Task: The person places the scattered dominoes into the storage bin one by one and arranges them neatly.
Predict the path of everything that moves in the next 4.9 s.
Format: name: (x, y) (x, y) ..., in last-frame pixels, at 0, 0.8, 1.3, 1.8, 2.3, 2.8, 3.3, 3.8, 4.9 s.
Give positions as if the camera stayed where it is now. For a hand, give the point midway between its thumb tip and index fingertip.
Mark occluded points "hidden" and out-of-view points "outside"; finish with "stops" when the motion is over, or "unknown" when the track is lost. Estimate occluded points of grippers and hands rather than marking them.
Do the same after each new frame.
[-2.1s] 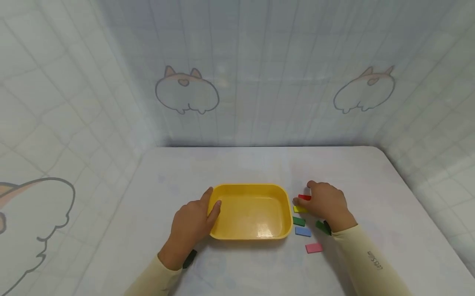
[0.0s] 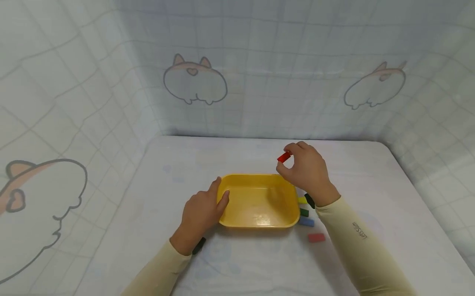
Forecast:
red domino: (284, 157) (229, 180) (228, 195) hidden hidden hidden (230, 195) stops
right hand: (277, 160) (222, 182) (222, 197) (222, 197) (221, 196) (222, 196) (231, 195) (256, 181) (303, 192)

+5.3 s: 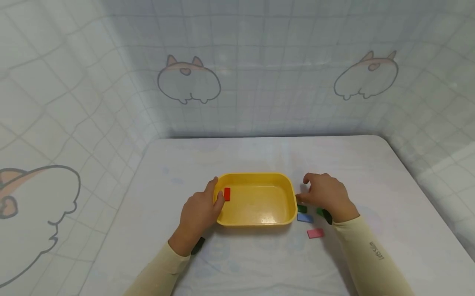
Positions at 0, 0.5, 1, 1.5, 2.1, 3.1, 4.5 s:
right hand: (296, 193) (293, 194) (293, 192) (292, 191) (292, 192) (293, 198) (241, 166)

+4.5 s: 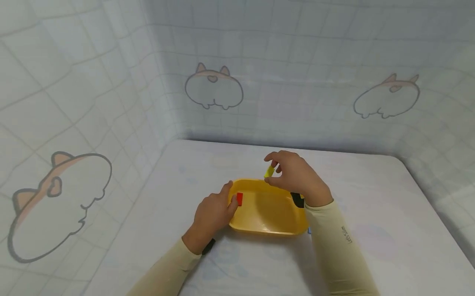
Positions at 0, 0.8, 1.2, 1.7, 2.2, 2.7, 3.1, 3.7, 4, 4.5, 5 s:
yellow domino: (269, 172) (246, 177) (244, 188) (247, 197) stops
right hand: (260, 172) (237, 179) (235, 189) (236, 196) (236, 197) (236, 198) (236, 199) (241, 198) (253, 191) (286, 190) (315, 193)

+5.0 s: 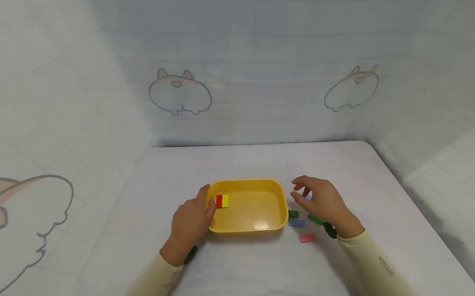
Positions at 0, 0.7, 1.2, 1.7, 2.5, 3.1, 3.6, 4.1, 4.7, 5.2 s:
blue domino: (309, 196) (309, 196) (308, 195) (310, 194) (311, 198) (310, 200) (305, 197) (286, 179) (249, 170) (232, 173)
right hand: (288, 192) (303, 197) (302, 197) (303, 194) (305, 198) (305, 201) (298, 198) (280, 178) (242, 169) (224, 172)

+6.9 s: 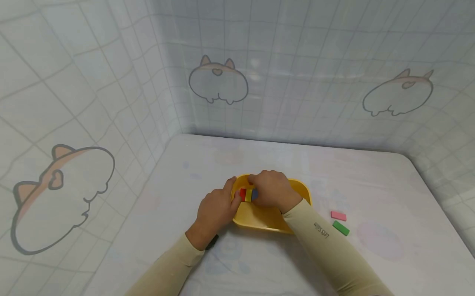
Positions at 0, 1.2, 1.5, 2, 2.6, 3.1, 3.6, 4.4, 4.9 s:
right hand: (246, 194) (244, 196) (244, 197) (266, 188) (315, 189) (334, 199) (332, 212) (330, 213) (329, 214)

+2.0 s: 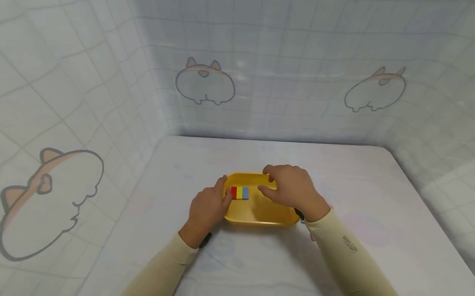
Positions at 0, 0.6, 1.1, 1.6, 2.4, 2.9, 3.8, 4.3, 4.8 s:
pink domino: (325, 207) (325, 207) (325, 207) (324, 207) (323, 208) (321, 209) (321, 197) (306, 172) (277, 163)
right hand: (256, 183) (302, 181) (320, 190) (319, 203) (317, 204) (316, 205) (312, 194) (299, 170) (268, 164)

